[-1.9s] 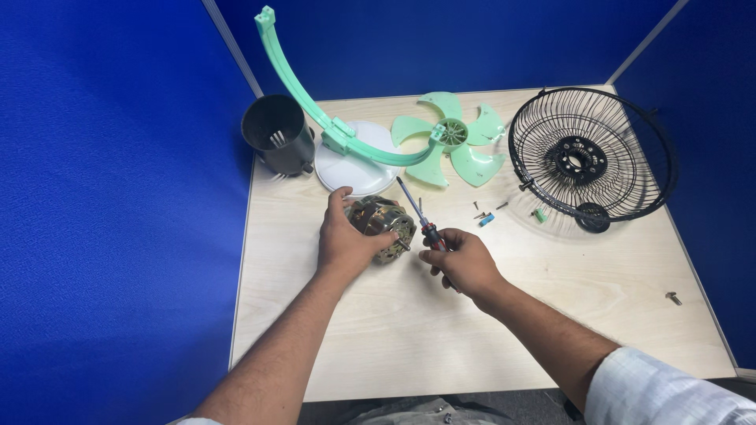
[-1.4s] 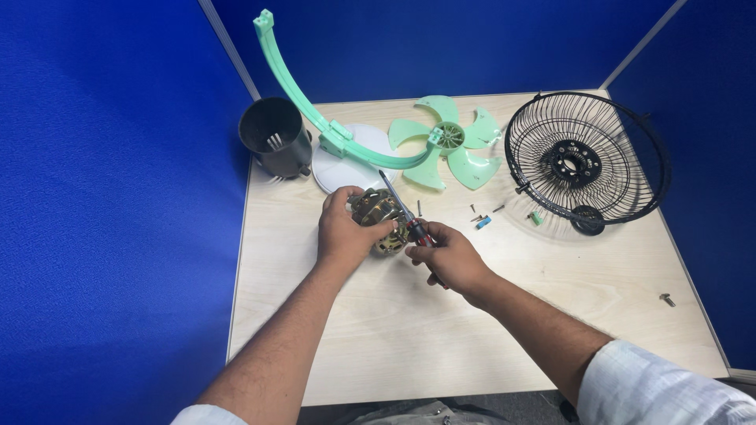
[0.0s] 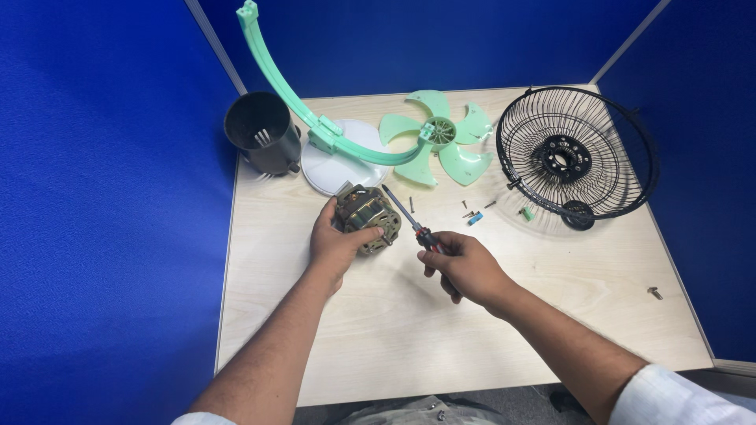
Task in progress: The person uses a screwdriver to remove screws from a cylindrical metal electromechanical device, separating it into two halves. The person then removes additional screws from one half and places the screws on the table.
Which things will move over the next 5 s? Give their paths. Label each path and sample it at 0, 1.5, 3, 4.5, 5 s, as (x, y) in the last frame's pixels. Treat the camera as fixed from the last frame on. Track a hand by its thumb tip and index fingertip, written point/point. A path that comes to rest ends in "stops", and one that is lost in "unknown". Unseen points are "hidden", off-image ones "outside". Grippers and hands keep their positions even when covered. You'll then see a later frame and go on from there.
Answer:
red and black screwdriver: (422, 234) (403, 210) (417, 246) (400, 232) (401, 236)
metal motor cover with rotor and shaft: (377, 227) (364, 227) (357, 213) (323, 205) (327, 218)
motor stator half with copper coils: (358, 210) (351, 210) (332, 208) (333, 229) (338, 238)
left hand: (381, 233)/(347, 197) (362, 236)/(333, 213) (354, 232)/(326, 198) (305, 215)/(306, 213) (315, 235)/(310, 223)
right hand: (421, 255)/(422, 252) (386, 224)/(392, 227) (411, 274)/(416, 268) (394, 254)/(398, 257) (396, 259)/(401, 259)

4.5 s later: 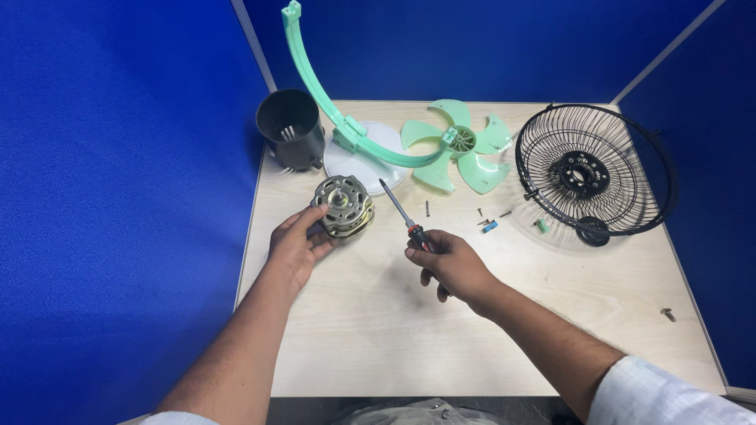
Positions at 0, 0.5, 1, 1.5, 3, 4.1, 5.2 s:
red and black screwdriver: (415, 231) (415, 235) (418, 240) (418, 236) (397, 239) (402, 214) (397, 201)
metal motor cover with rotor and shaft: (341, 201) (344, 214) (359, 219) (365, 216) (359, 211) (364, 210) (364, 206)
motor stator half with copper coils: (348, 224) (352, 234) (344, 202) (347, 204) (342, 200) (345, 197) (344, 194)
left hand: (323, 208)/(324, 207) (331, 229)/(327, 217) (347, 237)/(327, 212) (356, 233)/(329, 207) (351, 226)/(344, 226) (360, 227)/(342, 225) (353, 209)/(343, 224)
right hand: (407, 253)/(411, 256) (409, 257)/(414, 258) (412, 262)/(416, 262) (412, 258)/(416, 257) (409, 261)/(406, 246) (420, 207)/(423, 212) (409, 212)/(421, 196)

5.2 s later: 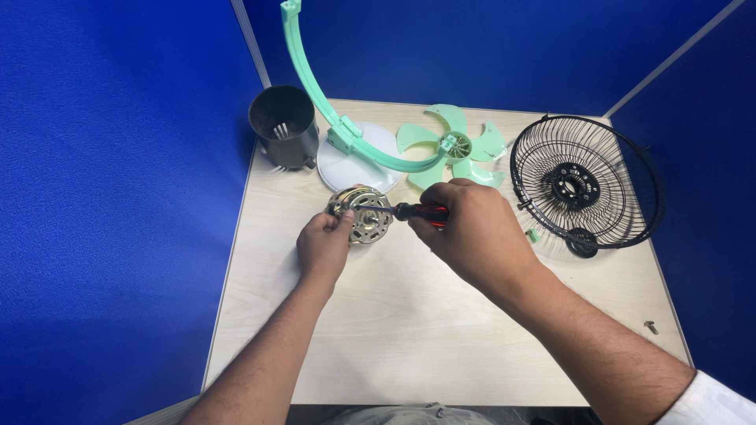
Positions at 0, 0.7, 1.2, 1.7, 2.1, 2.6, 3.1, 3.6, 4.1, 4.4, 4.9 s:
red and black screwdriver: (403, 211) (415, 220) (431, 238) (406, 216) (382, 182) (400, 182) (398, 176) (379, 179) (389, 193) (376, 197) (379, 215)
metal motor cover with rotor and shaft: (364, 214) (365, 215) (357, 208) (351, 210) (358, 223) (374, 210) (350, 205) (329, 216) (324, 213) (322, 219) (330, 215)
motor stator half with copper coils: (344, 201) (347, 202) (338, 200) (332, 202) (335, 218) (351, 215) (351, 232) (347, 238) (352, 227) (349, 233) (349, 241)
left hand: (353, 216)/(343, 231) (358, 229)/(333, 209) (344, 217)/(337, 227) (338, 214)/(342, 219) (346, 226)/(333, 234) (333, 232)/(334, 209) (324, 228)/(326, 203) (345, 233)/(333, 224) (327, 219)/(327, 227) (316, 219)/(326, 232) (341, 225)/(331, 226)
right hand: (415, 223)/(428, 207) (434, 232)/(444, 223) (446, 245)/(457, 247) (426, 229)/(419, 239) (396, 198)/(388, 209) (412, 193)/(392, 202) (416, 188)/(389, 200) (399, 188)/(369, 204) (403, 208)/(385, 215) (389, 212)/(374, 223) (387, 228)/(374, 239)

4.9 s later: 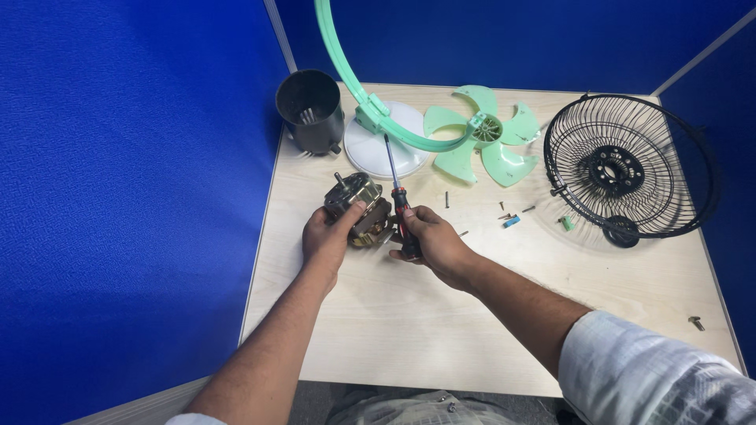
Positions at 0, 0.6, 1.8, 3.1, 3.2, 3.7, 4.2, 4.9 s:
red and black screwdriver: (399, 196) (395, 198) (438, 182) (478, 177) (478, 178) (475, 184) (442, 174) (389, 205)
metal motor cover with rotor and shaft: (351, 196) (344, 199) (400, 198) (455, 178) (455, 181) (452, 185) (409, 211) (402, 195)
motor stator half with copper coils: (370, 222) (370, 227) (389, 233) (362, 203) (360, 202) (340, 202) (332, 201) (323, 203)
left hand: (362, 206)/(353, 207) (374, 212)/(329, 204) (412, 242)/(376, 195) (376, 204)/(339, 182) (368, 201)/(333, 184) (320, 181)/(323, 199) (321, 195)/(308, 192) (305, 192)/(313, 197)
right hand: (408, 209)/(395, 220) (403, 215)/(396, 223) (427, 197)/(430, 209) (489, 183)/(474, 190) (487, 186)/(474, 195) (486, 188)/(477, 199) (432, 208)/(440, 216) (414, 224)/(411, 202)

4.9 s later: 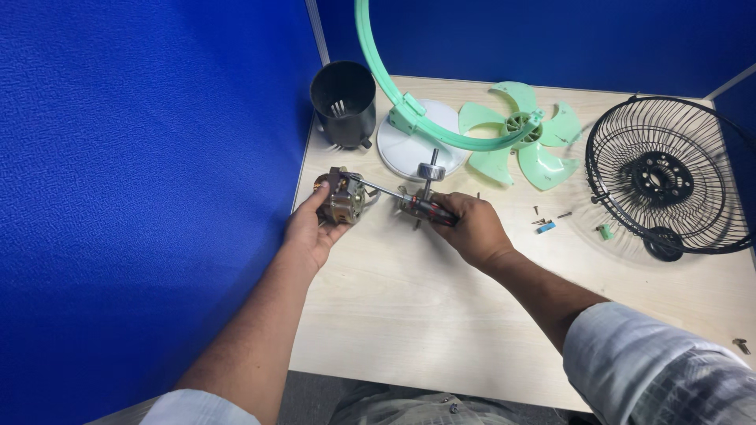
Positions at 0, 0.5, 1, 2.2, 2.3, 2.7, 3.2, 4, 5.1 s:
red and black screwdriver: (409, 203) (428, 194) (462, 181) (434, 226) (441, 224) (429, 224) (429, 227) (449, 249) (445, 243)
metal motor cover with rotor and shaft: (425, 195) (429, 189) (433, 182) stops
motor stator half with copper coils: (341, 197) (336, 197) (350, 199) (360, 206) (367, 209) (368, 206) (375, 212) (395, 213) (395, 209)
left hand: (324, 186)/(331, 190) (312, 194)/(325, 195) (331, 208)/(336, 196) (346, 227)/(344, 208) (347, 228)/(350, 210) (357, 225)/(344, 205) (363, 215)/(360, 192) (380, 203)/(383, 189) (393, 205)/(389, 183)
right hand: (432, 224)/(431, 201) (439, 225)/(445, 201) (454, 213)/(472, 203) (426, 251)/(436, 245) (429, 248)/(435, 238) (422, 246)/(431, 232) (433, 253)/(431, 231) (453, 271)/(454, 250) (451, 264)/(448, 246)

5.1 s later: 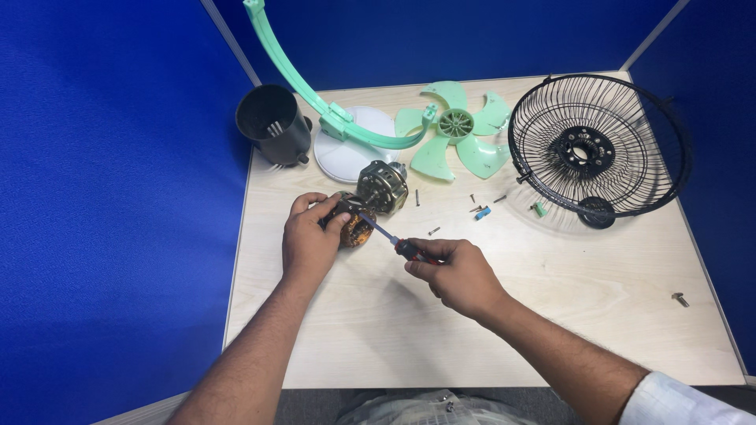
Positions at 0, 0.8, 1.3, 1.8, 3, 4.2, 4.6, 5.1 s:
red and black screwdriver: (402, 247) (403, 243) (403, 243) (406, 237) (408, 229) (408, 226) (404, 231) (402, 233)
right hand: (409, 267)/(406, 249) (419, 255)/(424, 239) (438, 237)/(417, 261) (423, 232)/(423, 252) (451, 218)/(433, 238) (427, 226)/(434, 226) (426, 234)/(430, 225) (444, 230)/(423, 242)

